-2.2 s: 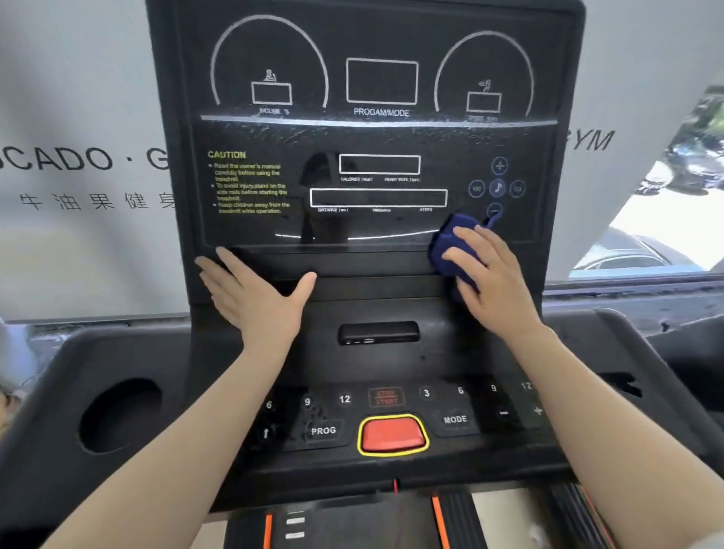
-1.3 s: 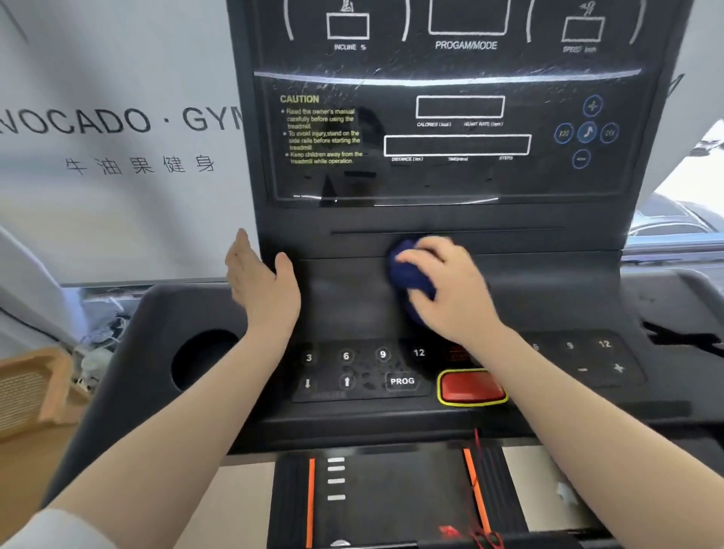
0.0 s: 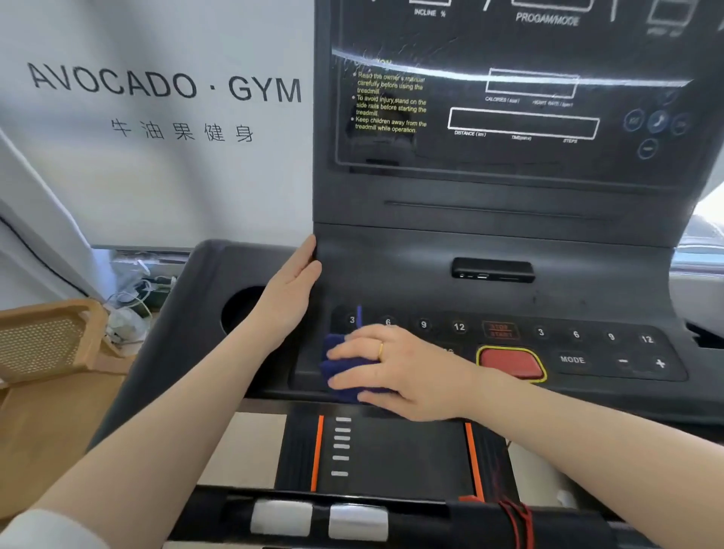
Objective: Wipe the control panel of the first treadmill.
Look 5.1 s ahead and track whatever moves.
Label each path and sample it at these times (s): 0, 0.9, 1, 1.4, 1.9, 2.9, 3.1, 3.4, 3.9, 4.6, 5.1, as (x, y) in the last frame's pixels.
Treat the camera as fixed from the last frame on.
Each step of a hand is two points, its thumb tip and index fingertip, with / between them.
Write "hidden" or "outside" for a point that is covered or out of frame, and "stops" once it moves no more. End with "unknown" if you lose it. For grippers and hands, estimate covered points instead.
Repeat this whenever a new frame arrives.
dark blue cloth: (343, 364) (435, 318) (368, 331) (464, 315) (345, 345) (569, 312) (518, 318) (577, 272) (564, 314) (662, 326) (675, 354)
left hand: (315, 259)/(314, 231) (326, 319)/(321, 288) (324, 318)/(323, 289) (313, 314)/(320, 288) (325, 303)/(338, 300) (458, 352)/(413, 290) (517, 383)/(451, 291) (542, 390)/(466, 292) (548, 392)/(465, 293) (574, 395)/(493, 296) (612, 414)/(533, 306)
right hand: (354, 389)/(333, 378) (431, 342)/(431, 332) (377, 351)/(371, 339) (476, 328)/(471, 317) (346, 380)/(331, 353) (585, 315)/(566, 301) (529, 334)/(503, 322) (590, 289)/(566, 272) (581, 322)/(552, 307) (677, 322)/(658, 304) (686, 362)/(663, 339)

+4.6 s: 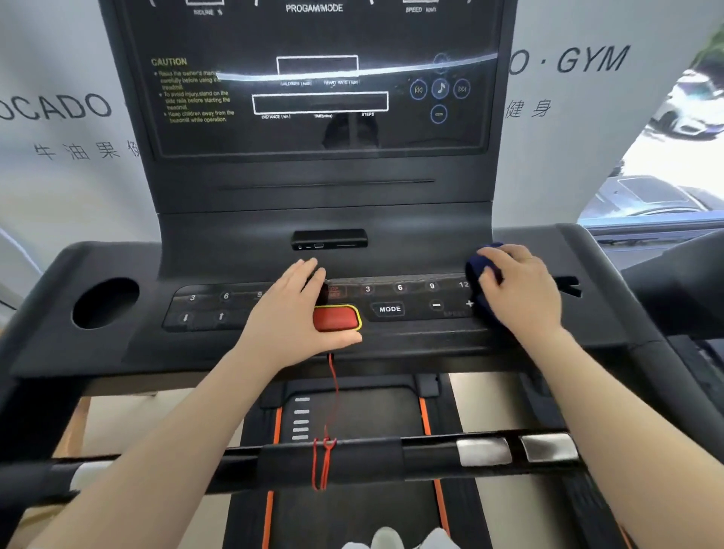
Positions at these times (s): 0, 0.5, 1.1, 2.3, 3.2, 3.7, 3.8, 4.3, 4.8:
dark blue cloth: (482, 272) (482, 294) (460, 329) (145, 334) (204, 304) (199, 312) (231, 290) (278, 300) (313, 298)
left hand: (362, 335)/(323, 262) (400, 349)/(362, 267) (383, 367)/(360, 272) (152, 321)/(172, 330) (143, 340)/(146, 297) (177, 339)/(148, 291) (177, 335)/(151, 288) (272, 341)/(221, 265) (288, 337)/(232, 266)
right hand: (488, 266)/(480, 253) (486, 299)/(476, 282) (465, 359)/(438, 345) (148, 367)/(123, 366) (196, 283)/(206, 275) (199, 327)/(201, 312) (227, 296)/(227, 287) (291, 310)/(272, 312) (318, 306)/(307, 307)

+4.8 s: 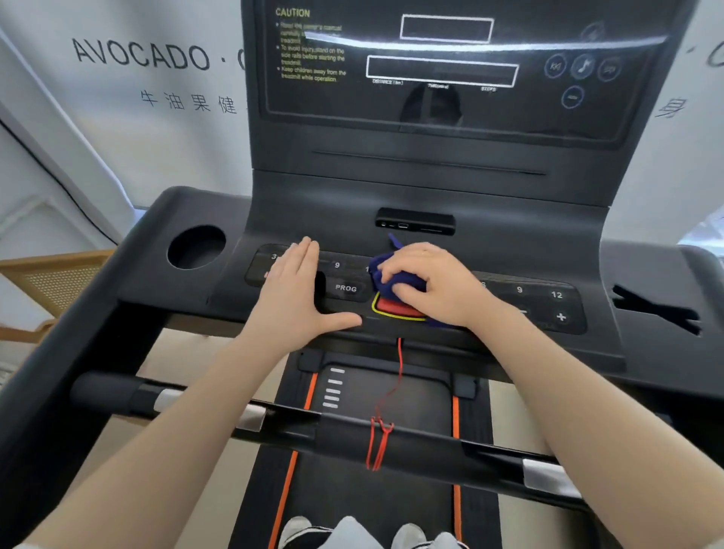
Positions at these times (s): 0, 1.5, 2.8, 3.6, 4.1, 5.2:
dark blue cloth: (393, 278) (572, 318) (575, 311) (428, 290) (277, 265) (259, 274)
left hand: (362, 313)/(317, 232) (469, 350)/(434, 252) (452, 352)/(436, 247) (442, 335)/(424, 235) (277, 309)/(244, 226) (236, 274)/(243, 236)
right hand: (398, 288)/(384, 286) (566, 339)/(548, 318) (580, 301)/(568, 289) (424, 281)/(415, 264) (272, 264)/(271, 251) (258, 273)/(260, 266)

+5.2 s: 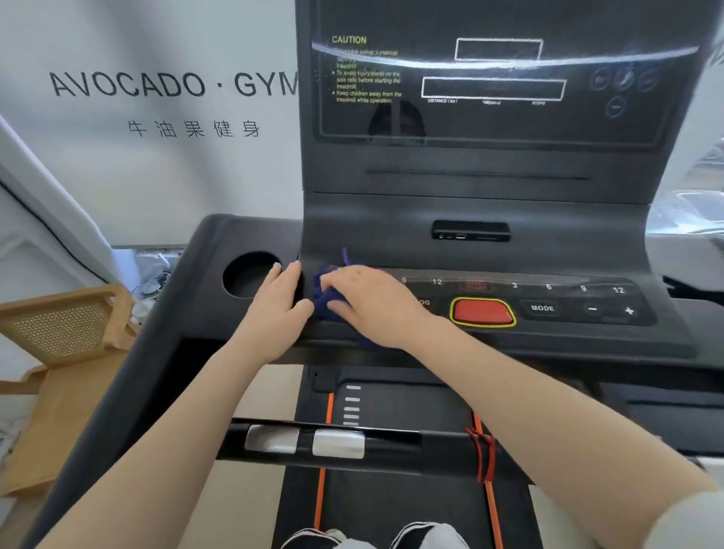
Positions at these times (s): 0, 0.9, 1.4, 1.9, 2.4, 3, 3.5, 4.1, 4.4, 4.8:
dark blue cloth: (330, 297) (451, 292) (483, 288) (433, 305) (429, 293) (413, 300) (458, 256) (424, 244) (435, 223) (355, 267)
left hand: (305, 298)/(302, 259) (445, 327)/(394, 256) (462, 282)/(461, 243) (377, 256)/(400, 265) (440, 307)/(425, 259) (296, 254)/(306, 247) (411, 202)/(463, 230) (397, 199)/(419, 197) (324, 234)/(321, 218) (307, 244)/(326, 250)
right hand: (331, 296)/(329, 288) (455, 288)/(440, 283) (481, 228)/(448, 273) (437, 231)/(433, 257) (425, 250)/(425, 252) (477, 238)/(465, 233) (450, 196)/(435, 189) (472, 203)/(439, 236) (451, 219)/(442, 182) (312, 311)/(309, 257)

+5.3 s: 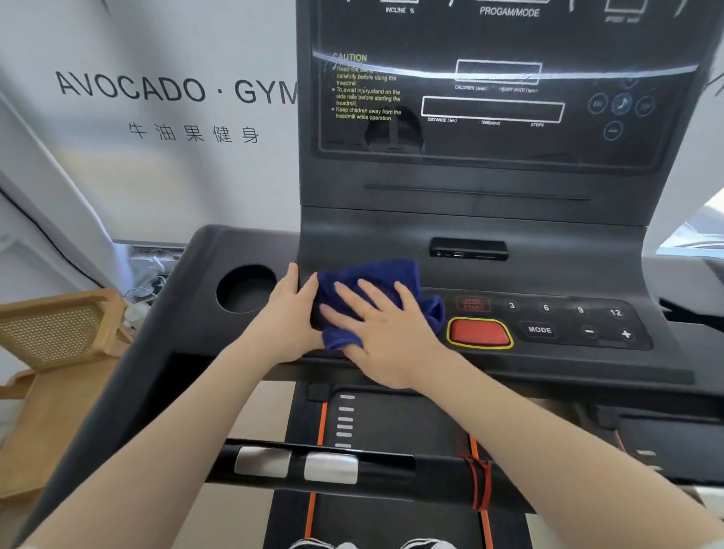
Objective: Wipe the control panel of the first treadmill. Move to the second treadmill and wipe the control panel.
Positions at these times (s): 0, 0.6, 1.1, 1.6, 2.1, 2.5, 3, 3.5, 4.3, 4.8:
dark blue cloth: (376, 297) (552, 287) (626, 277) (485, 226) (347, 199) (432, 58) (366, 51) outside (601, 220) outside
left hand: (347, 336)/(320, 265) (456, 354)/(413, 273) (493, 361)/(432, 277) (401, 255)/(371, 214) (307, 175)/(288, 145) (316, 151)/(301, 116) (314, 103)/(299, 78) (387, 98)/(367, 52) (555, 193)/(542, 158) outside
right hand: (339, 334)/(321, 298) (509, 299)/(498, 274) (598, 282)/(587, 256) (453, 256)/(437, 239) (328, 243)/(320, 199) (397, 93)/(410, 46) (337, 91)/(325, 38) outside (630, 177)/(614, 194) outside

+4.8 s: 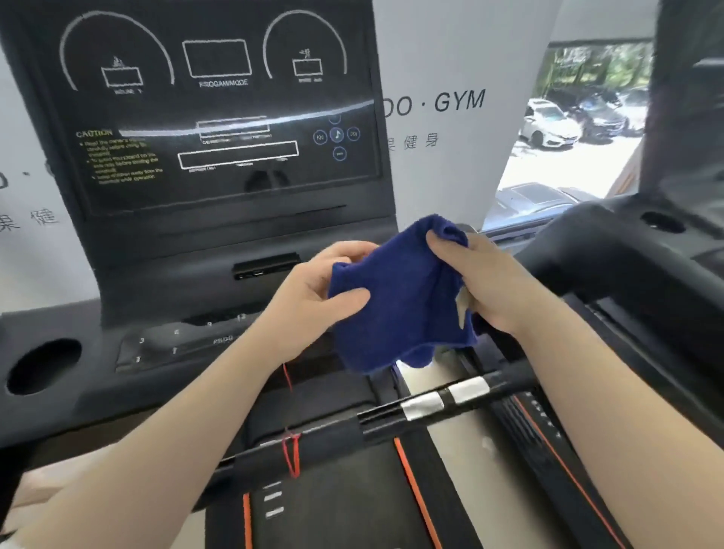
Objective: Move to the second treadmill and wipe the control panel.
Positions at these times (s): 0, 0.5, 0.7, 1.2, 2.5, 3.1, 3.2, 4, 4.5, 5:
dark blue cloth: (403, 297) outside outside hidden outside outside outside outside (700, 147) (691, 144)
left hand: (369, 292)/(388, 280) outside outside unknown
right hand: (418, 229)/(416, 259) outside unknown

